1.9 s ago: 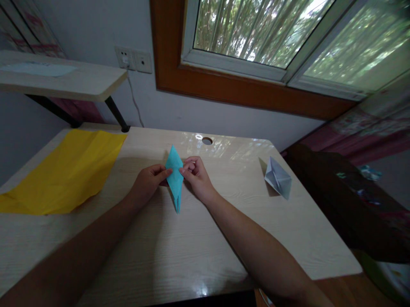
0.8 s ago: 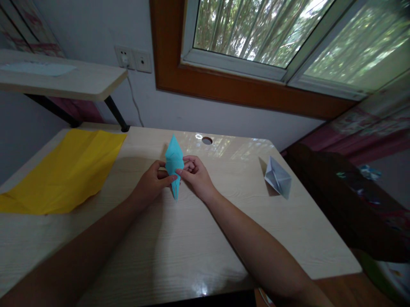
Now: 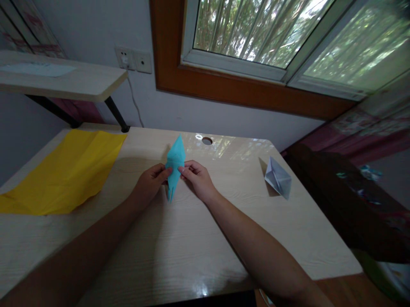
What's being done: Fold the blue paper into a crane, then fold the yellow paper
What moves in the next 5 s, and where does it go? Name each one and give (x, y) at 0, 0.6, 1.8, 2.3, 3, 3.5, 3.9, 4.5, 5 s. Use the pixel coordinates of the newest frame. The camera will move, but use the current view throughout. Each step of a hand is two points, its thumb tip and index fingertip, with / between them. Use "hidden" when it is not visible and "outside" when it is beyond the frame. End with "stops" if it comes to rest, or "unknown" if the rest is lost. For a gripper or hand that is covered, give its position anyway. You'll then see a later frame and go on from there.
blue origami paper: (175, 165) (179, 173) (173, 162) (175, 162) (179, 168) (178, 178) (179, 184) (181, 176) (172, 167)
left hand: (174, 169)/(170, 177) (167, 172)/(169, 168) (170, 170)/(170, 169) (172, 172)/(165, 167) (175, 176)/(173, 164) (176, 177)/(176, 178) (178, 181)/(174, 185) (179, 182)/(177, 186) (167, 164)/(163, 163)
right hand: (179, 169)/(180, 169) (181, 174)/(179, 168) (182, 174)/(177, 169) (179, 170)/(179, 172) (180, 169)/(184, 158) (177, 173)/(180, 171) (180, 168)/(181, 173) (187, 163)/(189, 171) (185, 164)/(187, 170)

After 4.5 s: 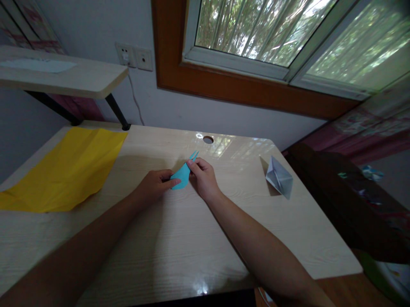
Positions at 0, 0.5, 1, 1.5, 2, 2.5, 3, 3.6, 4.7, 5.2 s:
blue origami paper: (182, 175) (173, 166) (160, 164) (164, 162) (167, 169) (171, 167) (174, 175) (176, 177) (176, 182) (175, 184)
left hand: (180, 181)/(178, 185) (168, 162)/(164, 161) (156, 155)/(150, 151) (162, 158)/(162, 159) (168, 164)/(167, 167) (173, 169)/(171, 169) (177, 173)/(175, 177) (174, 171)/(173, 183) stops
right hand: (188, 161)/(189, 170) (186, 162)/(188, 169) (175, 173)/(178, 178) (174, 175)/(177, 179) (171, 176)/(175, 182) (174, 174)/(178, 181) (176, 170)/(181, 179) (179, 170)/(183, 178) (177, 173)/(182, 181) (177, 174)/(181, 182)

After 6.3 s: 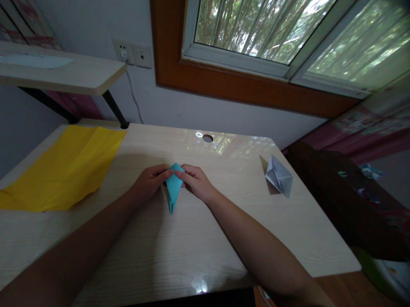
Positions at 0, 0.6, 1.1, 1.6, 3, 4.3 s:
blue origami paper: (174, 183) (174, 183) (174, 185) (175, 185) (177, 176) (181, 170)
left hand: (174, 172)/(168, 182) (174, 171)/(168, 181) (175, 174)/(171, 181) (174, 173)/(169, 182) (174, 173)/(176, 167) (175, 179)/(175, 170)
right hand: (176, 173)/(180, 182) (176, 172)/(180, 181) (176, 173)/(180, 182) (177, 172)/(184, 182) (183, 163)/(185, 176) (184, 163)/(183, 162)

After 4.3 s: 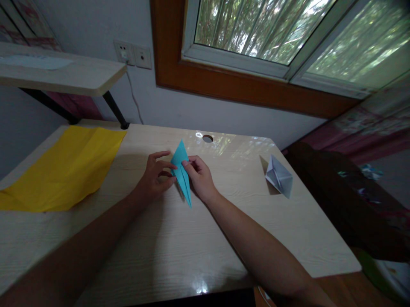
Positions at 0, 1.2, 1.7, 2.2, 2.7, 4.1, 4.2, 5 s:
blue origami paper: (181, 171) (177, 171) (176, 169) (175, 167) (172, 168) (174, 171) (174, 171) (169, 174)
left hand: (175, 179)/(175, 170) (176, 174)/(175, 175) (173, 172)/(173, 167) (173, 170)/(171, 167) (171, 165)/(164, 167) (170, 167)/(164, 167) (170, 166)/(164, 167) (169, 165)/(162, 160)
right hand: (184, 163)/(183, 163) (181, 165)/(180, 166) (181, 165)/(182, 164) (180, 166)/(182, 166) (178, 168)/(180, 169) (178, 169)/(181, 170) (178, 169)/(181, 170) (178, 175)/(172, 171)

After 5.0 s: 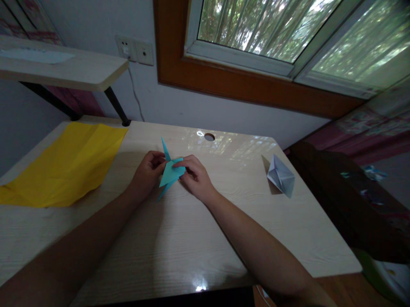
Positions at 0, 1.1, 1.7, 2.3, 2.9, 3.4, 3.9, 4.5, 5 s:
blue origami paper: (170, 171) (175, 173) (177, 175) (174, 178) (174, 181) (174, 182) (176, 179) stops
left hand: (170, 163)/(164, 157) (174, 165)/(166, 159) (176, 168)/(171, 173) (170, 164)/(170, 167) (160, 157)/(163, 158) (157, 155)/(157, 157) (161, 154)/(165, 155) (174, 168)/(172, 173) (173, 169)/(170, 173)
right hand: (180, 173)/(174, 169) (178, 168)/(183, 158) (176, 171)/(181, 165) (174, 175)/(177, 175) (173, 178)/(179, 178) (173, 179)/(179, 179) (175, 175)/(181, 176) stops

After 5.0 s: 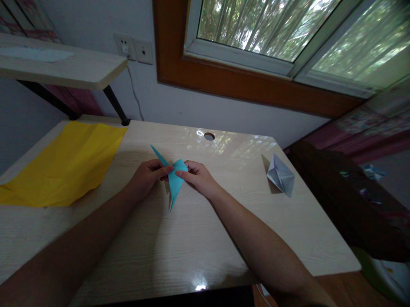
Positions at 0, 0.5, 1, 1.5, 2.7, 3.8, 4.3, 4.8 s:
left hand: (173, 168)/(170, 172) (176, 170)/(171, 176) (170, 165)/(171, 167) (162, 157)/(166, 160) (176, 166)/(173, 170) (172, 165)/(168, 176) (176, 173)/(170, 179) (176, 171)/(169, 178)

